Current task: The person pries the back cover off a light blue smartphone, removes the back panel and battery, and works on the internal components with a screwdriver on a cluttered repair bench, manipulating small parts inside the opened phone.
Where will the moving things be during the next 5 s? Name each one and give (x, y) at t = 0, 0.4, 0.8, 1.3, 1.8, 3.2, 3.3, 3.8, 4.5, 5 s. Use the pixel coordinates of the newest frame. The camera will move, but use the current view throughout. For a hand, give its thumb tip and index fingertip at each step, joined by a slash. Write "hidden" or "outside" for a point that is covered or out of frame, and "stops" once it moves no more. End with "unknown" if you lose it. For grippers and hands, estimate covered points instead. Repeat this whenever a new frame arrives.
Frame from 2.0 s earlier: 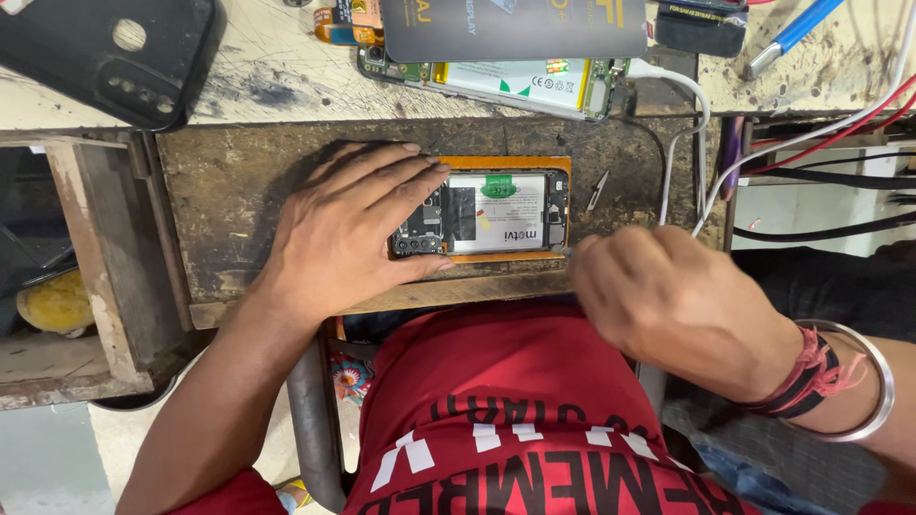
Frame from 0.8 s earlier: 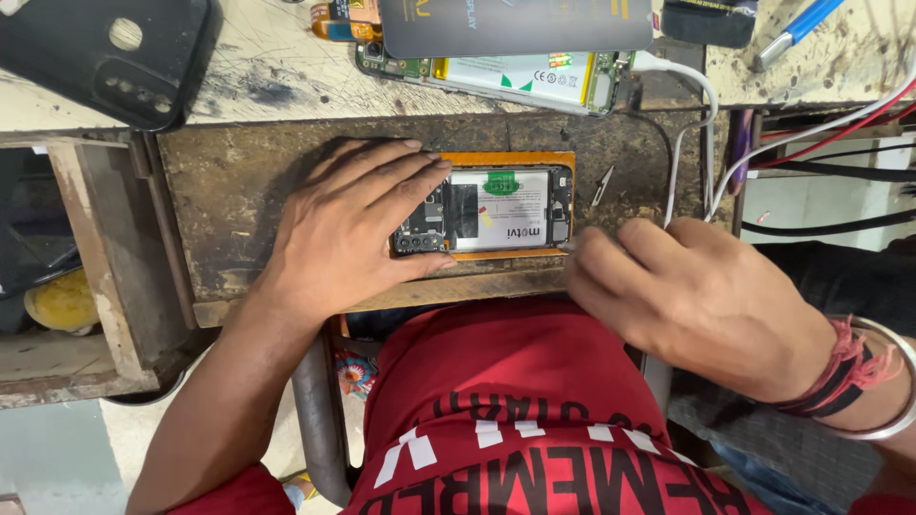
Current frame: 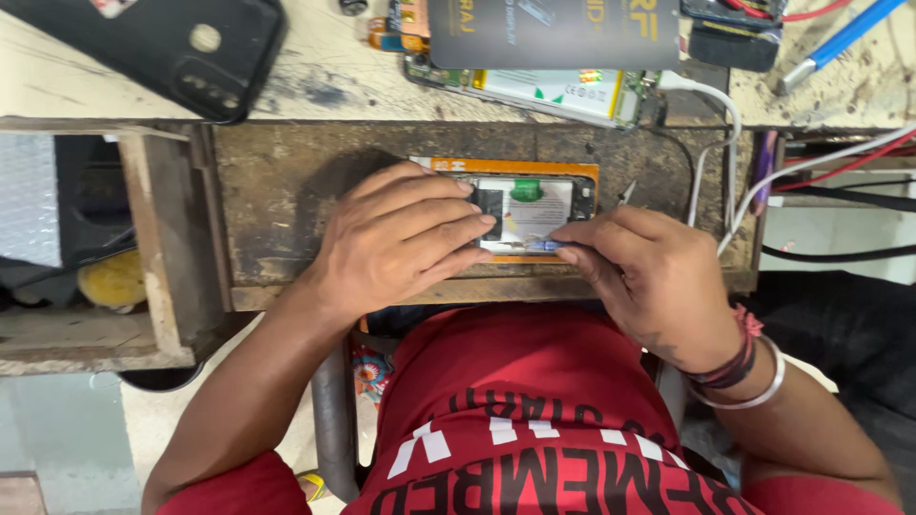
small blue screwdriver: (552, 246) (570, 237) (631, 264) (624, 261) (606, 257) hidden hidden hidden (614, 257) (528, 223)
left hand: (486, 250)/(485, 218) (465, 228)/(467, 220) (464, 223)/(467, 217) (463, 224)/(465, 217) (463, 224)/(465, 217) (462, 222)/(463, 216) (461, 221)/(462, 216) (462, 222)/(462, 217) (463, 221)/(466, 213) (458, 220)/(470, 210)
right hand: (565, 255)/(562, 238) (581, 247)/(580, 229) (650, 280)/(639, 257) (650, 280)/(637, 255) (647, 298)/(629, 267) (650, 274)/(642, 252) (646, 275)/(637, 256) (664, 284)/(649, 265) (651, 272)/(628, 248) (530, 230)/(533, 208)

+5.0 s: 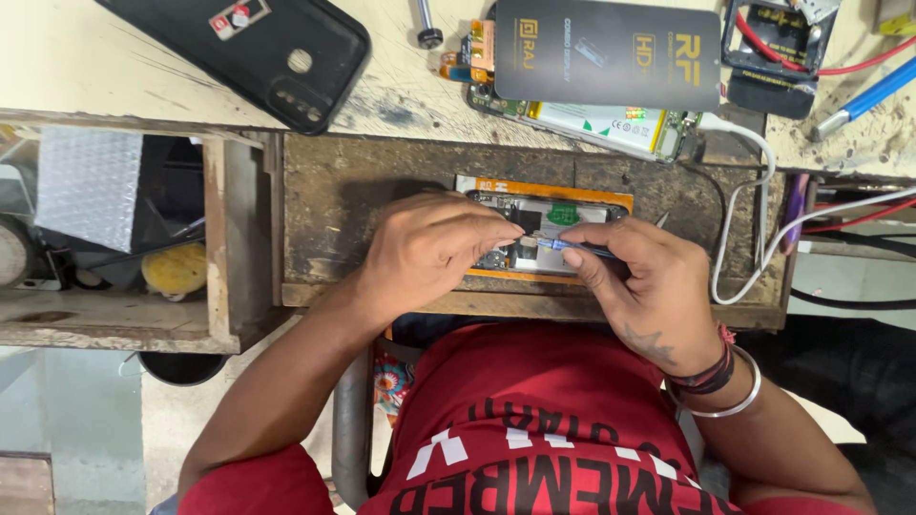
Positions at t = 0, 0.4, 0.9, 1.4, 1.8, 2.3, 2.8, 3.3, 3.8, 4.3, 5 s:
opened smartphone with white battery: (544, 235) (544, 235) (544, 235) (544, 235) (542, 235) (537, 235) (537, 235) (536, 238) (537, 237) (539, 241) (536, 258)
small blue screwdriver: (570, 248) (637, 246) (706, 229) (688, 209) hidden hidden hidden hidden (688, 210) stops
black phone speaker module: (617, 245) (617, 245) (617, 245) (617, 245) (617, 245) (609, 259) (611, 258) (609, 260) (646, 280) (684, 228) (691, 237)
left hand: (501, 240)/(513, 231) (432, 189)/(436, 172) outside (484, 277)/(488, 203) (485, 282)/(498, 182) (482, 275)/(497, 174) (485, 274)/(496, 170) (483, 274)/(496, 170) (483, 274)/(497, 170) (484, 279)/(504, 186) (483, 278)/(457, 146)
right hand: (568, 255)/(573, 234) (628, 250)/(634, 232) (694, 229)/(706, 220) (685, 235)/(695, 217) (655, 244)/(615, 217) (640, 242)/(596, 226) (644, 241)/(597, 224) (638, 243)/(589, 226) (698, 274)/(665, 261) (686, 252)/(714, 228) (612, 309)/(591, 272)

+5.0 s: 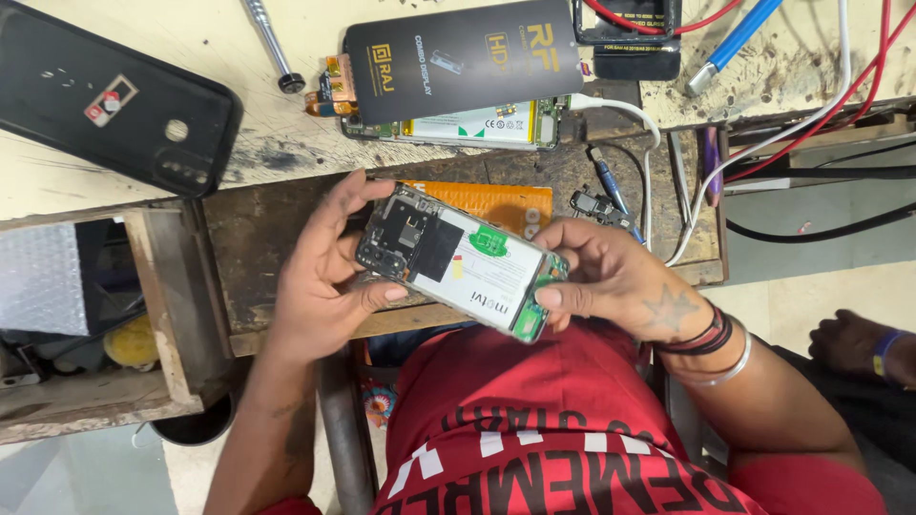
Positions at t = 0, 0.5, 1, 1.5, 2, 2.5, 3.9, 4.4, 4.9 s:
opened smartphone with white battery: (461, 262) (437, 286) (419, 281) (426, 281) (435, 279) (427, 265) (482, 233) (467, 229) (467, 229)
black phone speaker module: (598, 209) (598, 209) (598, 209) (598, 209) (598, 209) (598, 209) (624, 207) (596, 209) (631, 209)
left hand: (409, 293)/(357, 172) (413, 320)/(380, 190) (395, 309)/(360, 191) (427, 311)/(359, 200) (446, 305)/(360, 212) (440, 299)/(346, 196) (451, 275)/(440, 185) (502, 263)/(496, 202) (574, 202)/(590, 171)
right hand: (545, 295)/(525, 263) (553, 308)/(509, 287) (578, 269)/(571, 254) (537, 295)/(525, 274) (544, 305)/(523, 273) (559, 277)/(558, 241) (623, 211)/(625, 193) (617, 216)/(615, 204) (650, 213)/(651, 205)

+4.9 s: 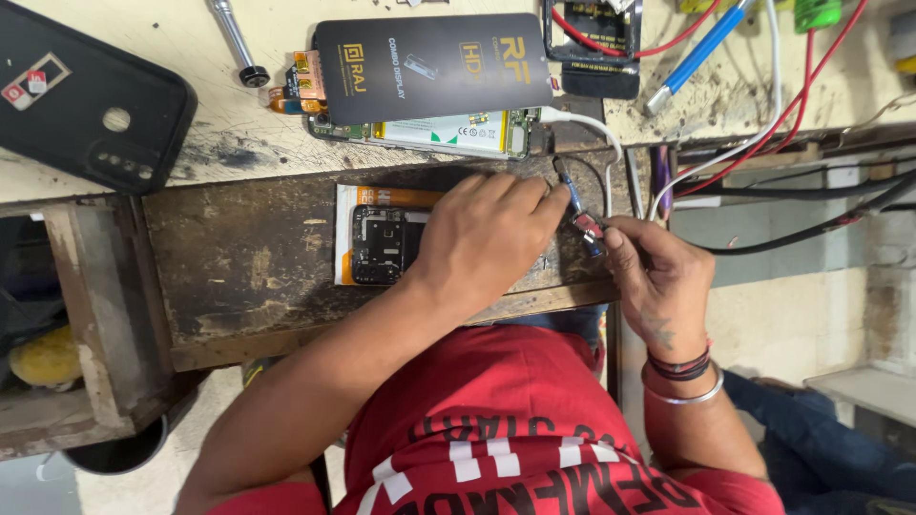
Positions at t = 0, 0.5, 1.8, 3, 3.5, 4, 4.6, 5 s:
black phone speaker module: (593, 229) (571, 249) (616, 218) (579, 236) (570, 236) (569, 238) (574, 235) (562, 247)
left hand: (539, 221)/(555, 191) (466, 270)/(459, 200) (390, 298)/(373, 200) stops
right hand: (609, 233)/(610, 225) (591, 255)/(590, 235) (638, 209)/(658, 197) (598, 226)/(612, 210) (585, 227)/(598, 209) (586, 227)/(600, 205) (593, 225)/(605, 210) (572, 238)/(567, 218)

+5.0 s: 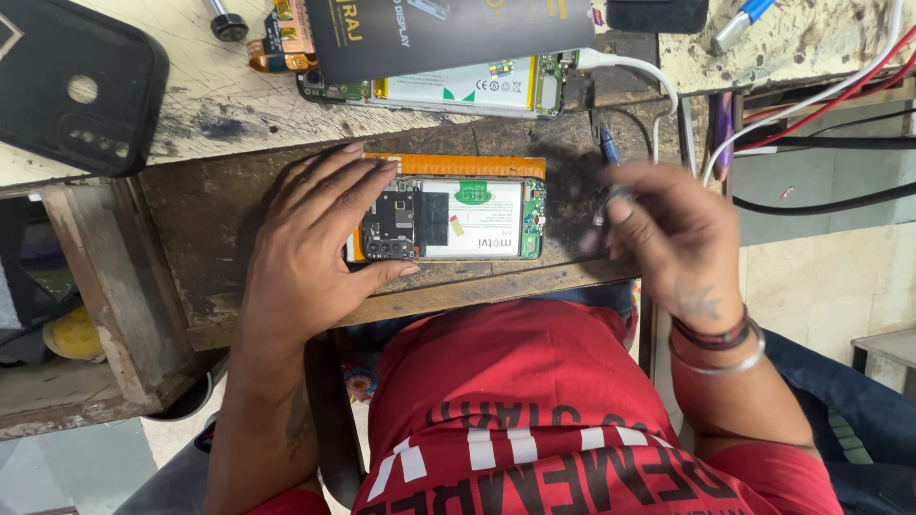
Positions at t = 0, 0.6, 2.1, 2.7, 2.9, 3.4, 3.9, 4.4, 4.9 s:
opened smartphone with white battery: (454, 219) (454, 219) (454, 219) (454, 219) (452, 217) (442, 207) (444, 205) (441, 197) (441, 197)
black phone speaker module: (604, 217) (606, 211) (537, 214) (531, 216) (532, 215) (519, 186) stops
left hand: (411, 272)/(390, 167) (409, 270)/(389, 165) (410, 273)/(390, 166) (410, 272)/(388, 165) (410, 272)/(388, 166) (411, 274)/(381, 166) (409, 256)/(384, 182) (595, 293)/(579, 267) (458, 295)/(469, 277)
right hand: (615, 206)/(611, 182) (600, 238)/(551, 211) (527, 250)/(528, 179) (526, 251)/(537, 190) (529, 248)/(535, 191) (569, 212)/(555, 169) (633, 214)/(619, 196) (602, 240)/(626, 224) (605, 246)/(620, 221)

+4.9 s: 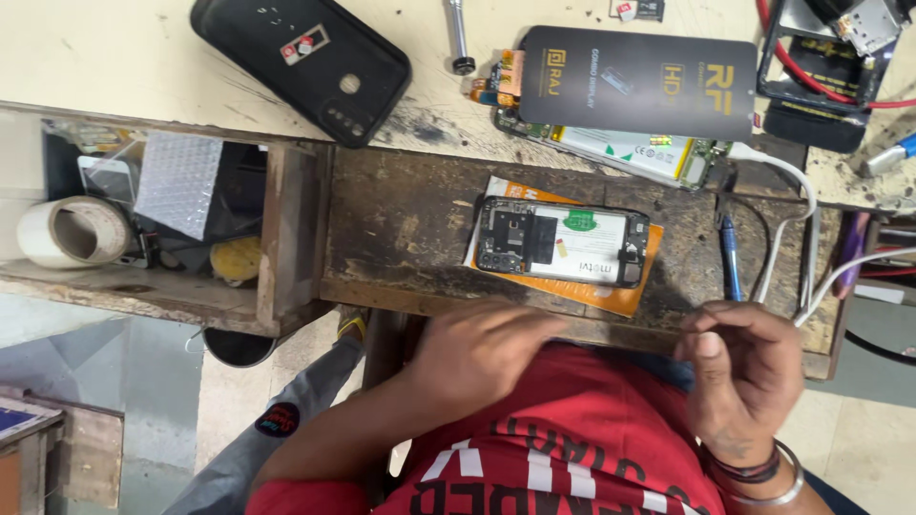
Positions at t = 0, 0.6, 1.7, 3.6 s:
small blue screwdriver: (730, 255) (730, 255) (717, 256) (723, 296)
left hand: (544, 334)/(559, 322) (385, 258)/(379, 241) (467, 252)/(463, 239) unknown
right hand: (701, 336)/(723, 316) (692, 315)/(695, 304) (722, 281)/(741, 274) (731, 319)/(742, 307)

